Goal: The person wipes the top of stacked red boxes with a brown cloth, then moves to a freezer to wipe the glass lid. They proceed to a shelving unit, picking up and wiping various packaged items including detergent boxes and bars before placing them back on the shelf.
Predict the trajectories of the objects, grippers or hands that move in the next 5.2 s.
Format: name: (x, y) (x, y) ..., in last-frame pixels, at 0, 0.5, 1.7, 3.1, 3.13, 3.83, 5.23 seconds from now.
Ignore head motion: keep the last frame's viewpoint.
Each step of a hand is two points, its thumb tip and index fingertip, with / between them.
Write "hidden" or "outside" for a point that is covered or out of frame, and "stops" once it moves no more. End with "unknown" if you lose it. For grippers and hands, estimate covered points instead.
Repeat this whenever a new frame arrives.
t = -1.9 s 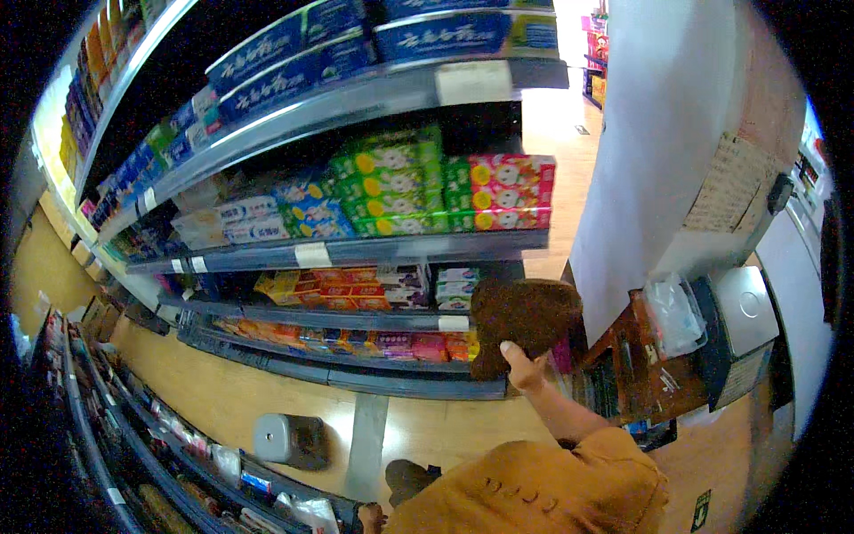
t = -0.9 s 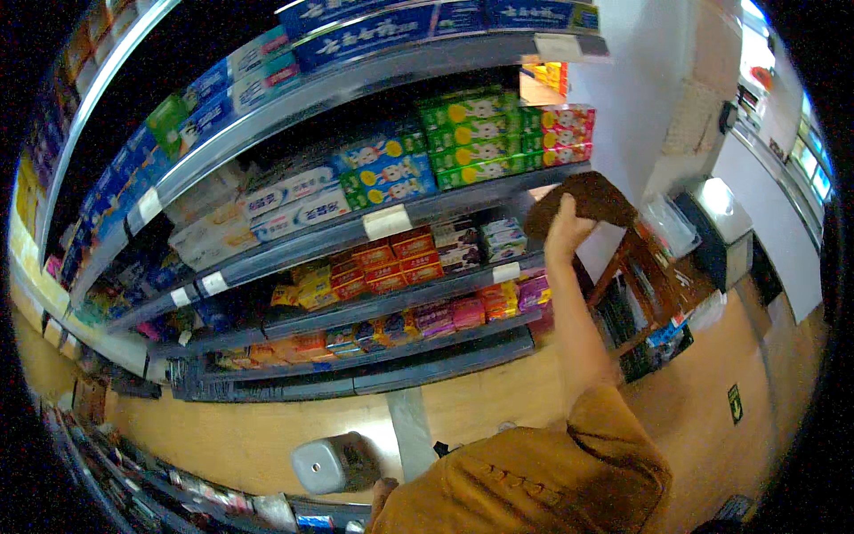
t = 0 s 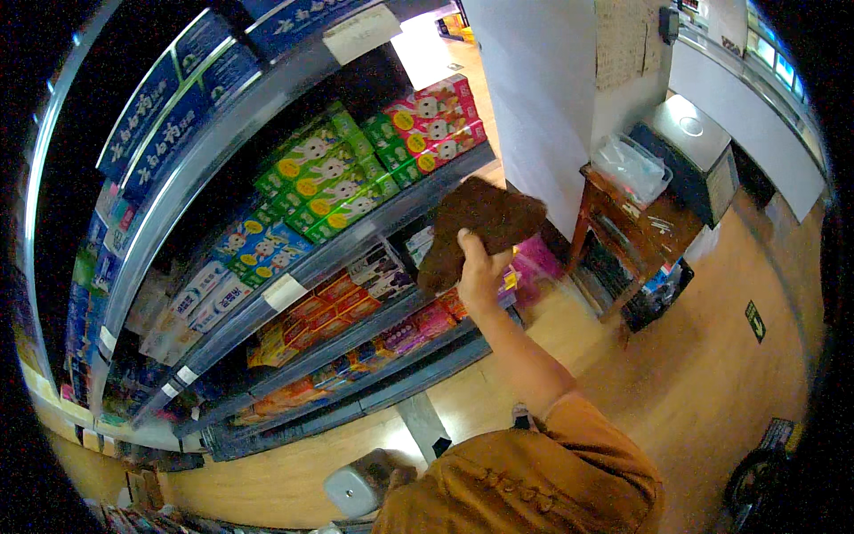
brown cloth: (480, 224) (380, 287) (484, 433) (522, 440) (529, 438) (577, 412) (548, 362)
gray plastic stool: (363, 485) (363, 485) (363, 485) (425, 454) (433, 450) (517, 448) (512, 427)
left hand: (420, 461)/(419, 461) (423, 472)/(421, 471) (416, 506)/(418, 506) (429, 449)/(433, 458) (437, 446)/(442, 454) (533, 450)/(535, 453) (514, 437)/(515, 425)
right hand: (463, 234)/(472, 219) (380, 296)/(376, 280) (484, 439)/(484, 431) (521, 461)/(534, 443) (525, 459)/(537, 441) (578, 425)/(579, 419) (545, 365)/(556, 355)

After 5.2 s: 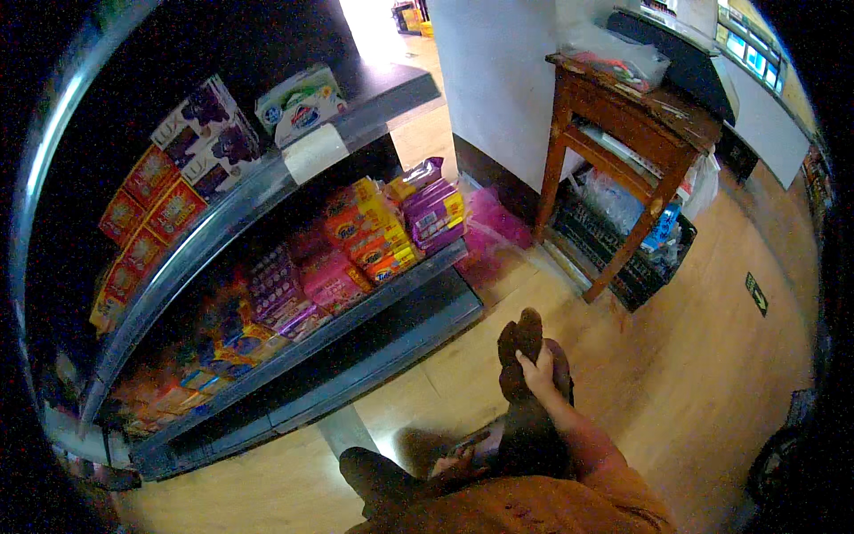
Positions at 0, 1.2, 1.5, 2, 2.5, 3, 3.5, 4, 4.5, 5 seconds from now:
brown cloth: (519, 350) (496, 354) (524, 344) (476, 295) (440, 224) (421, 258) (471, 224) (425, 288) (456, 240) (419, 294)
left hand: (477, 464)/(478, 447) (428, 436)/(391, 446) (426, 425)/(395, 435) (424, 426)/(399, 438) (409, 430)/(376, 433) (410, 433)/(372, 436) (410, 432)/(374, 438) (407, 428)/(369, 419) (411, 429)/(361, 429) (411, 428)/(364, 430)
right hand: (515, 354)/(531, 339) (495, 355)/(500, 345) (523, 342)/(529, 332) (475, 293)/(482, 270) (442, 221)/(448, 209) (415, 266)/(424, 251) (465, 224)/(479, 218) (420, 293)/(428, 275) (447, 242)/(469, 231) (416, 301)/(433, 280)

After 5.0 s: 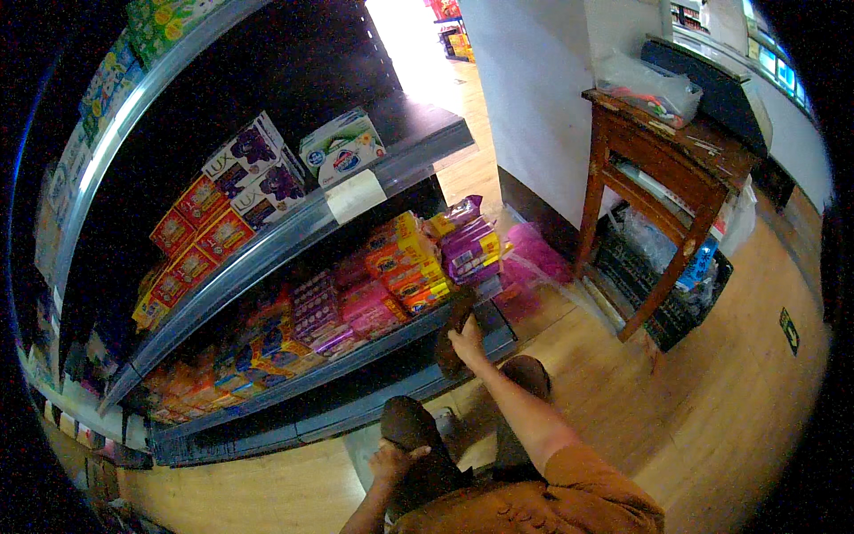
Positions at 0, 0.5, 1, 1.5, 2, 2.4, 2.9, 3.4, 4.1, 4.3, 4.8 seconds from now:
brown cloth: (454, 324) (453, 319) (425, 296) (436, 358) (418, 289) (410, 343) (361, 286) (401, 365) (513, 331) stops
orange and yellow Tide soap pack: (392, 234) (392, 234) (392, 234) (392, 234) (392, 234) (392, 234) (392, 234) (392, 234) (392, 234) (395, 235) (391, 266)
left hand: (430, 451)/(385, 448) (430, 451)/(385, 448) (431, 452)/(389, 450) (431, 451)/(386, 447) (432, 450)/(386, 448) (430, 450)/(386, 447) (430, 448)/(386, 448) (427, 450)/(389, 446) (390, 266)/(376, 231) (390, 270)/(379, 237) (391, 289)/(368, 270)
right hand: (450, 331)/(468, 312) (445, 328)/(459, 310) (425, 325)/(437, 297) (433, 362)/(438, 345) (411, 305)/(431, 279) (407, 356)/(411, 331) (361, 321)/(367, 292) (409, 366)/(402, 345) (521, 324)/(518, 323) (522, 325)/(520, 326) (523, 322)/(518, 319)

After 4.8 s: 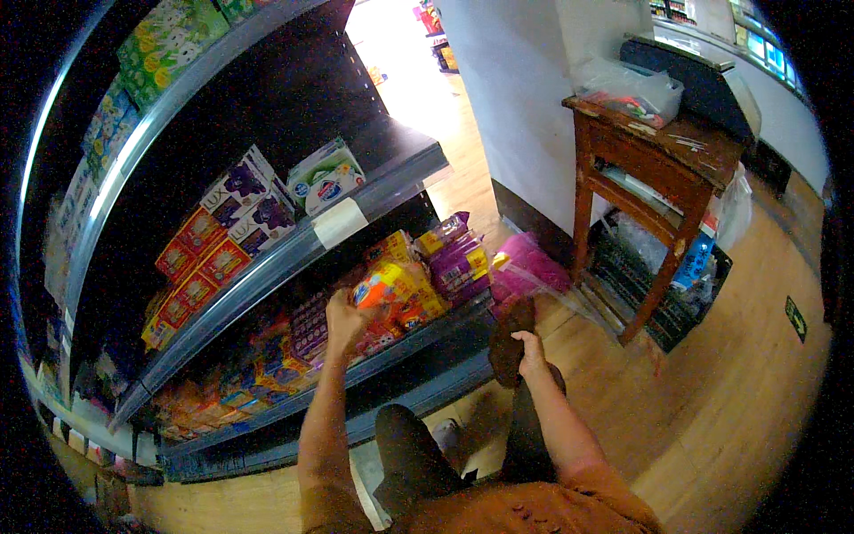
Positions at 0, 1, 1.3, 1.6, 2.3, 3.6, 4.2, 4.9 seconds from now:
brown cloth: (510, 339) (445, 381) (512, 354) (506, 400) (508, 381) (520, 368) stops
orange and yellow Tide soap pack: (380, 287) (456, 372) (449, 381) (468, 384) (444, 383) (383, 261) stops
left hand: (381, 308)/(359, 291) (452, 404)/(432, 384) (452, 404)/(425, 393) (467, 413)/(441, 393) (445, 408)/(420, 391) (375, 282)/(365, 257) (445, 274)/(430, 255) (463, 282)/(438, 247)
right hand: (515, 334)/(511, 330) (456, 405)/(453, 373) (508, 354)/(514, 334) (512, 355)/(489, 357) (527, 352)/(504, 354) (536, 364)/(526, 367) (530, 369)/(521, 369) (529, 371)/(519, 373)

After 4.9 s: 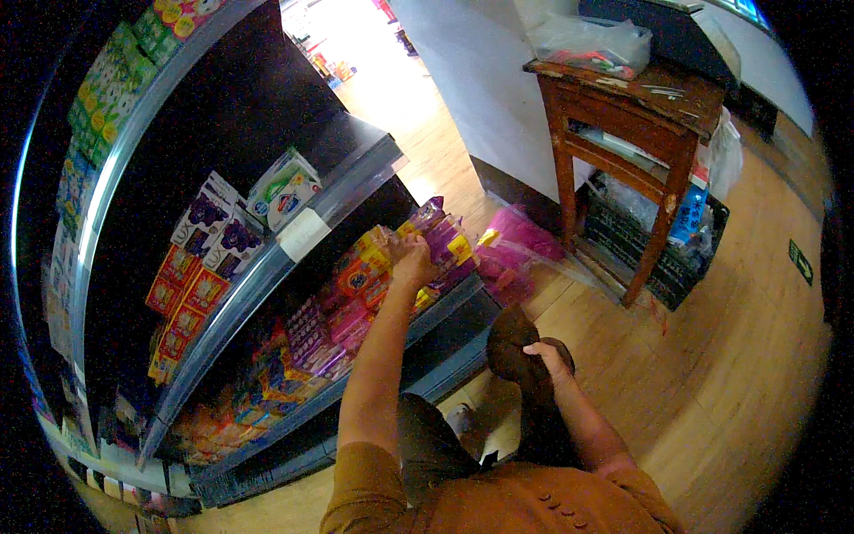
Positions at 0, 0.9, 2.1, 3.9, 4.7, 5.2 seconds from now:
brown cloth: (515, 350) (514, 350) (481, 369) (500, 335) (531, 356) (525, 352)
purple soap pack with yellow label: (443, 246) (479, 313) (448, 361) (486, 412) (443, 246) (444, 246)
left hand: (449, 267)/(418, 236) (479, 340)/(458, 319) (456, 386)/(439, 377) (472, 445)/(465, 402) (445, 260)/(421, 245) (440, 262)/(421, 242)
right hand: (528, 350)/(518, 352) (527, 349)/(518, 354) (473, 375)/(480, 353) (536, 350)/(519, 341) (552, 350)/(532, 338) (543, 353)/(535, 349)

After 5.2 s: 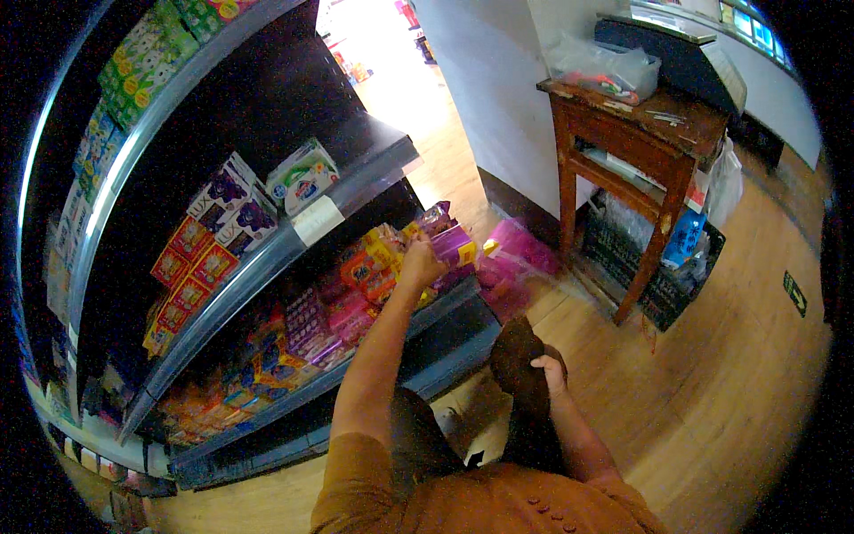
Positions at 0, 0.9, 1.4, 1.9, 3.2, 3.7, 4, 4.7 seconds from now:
purple Tide soap pack: (430, 219) (430, 219) (430, 219) (430, 219) (430, 219) (438, 221) (438, 220) (468, 237)
left hand: (445, 262)/(429, 242) (451, 267)/(430, 249) (448, 265)/(427, 247) (448, 264)/(426, 249) (434, 227)/(418, 220) (432, 237)/(425, 231) (429, 238)/(425, 231) (469, 266)/(449, 244)

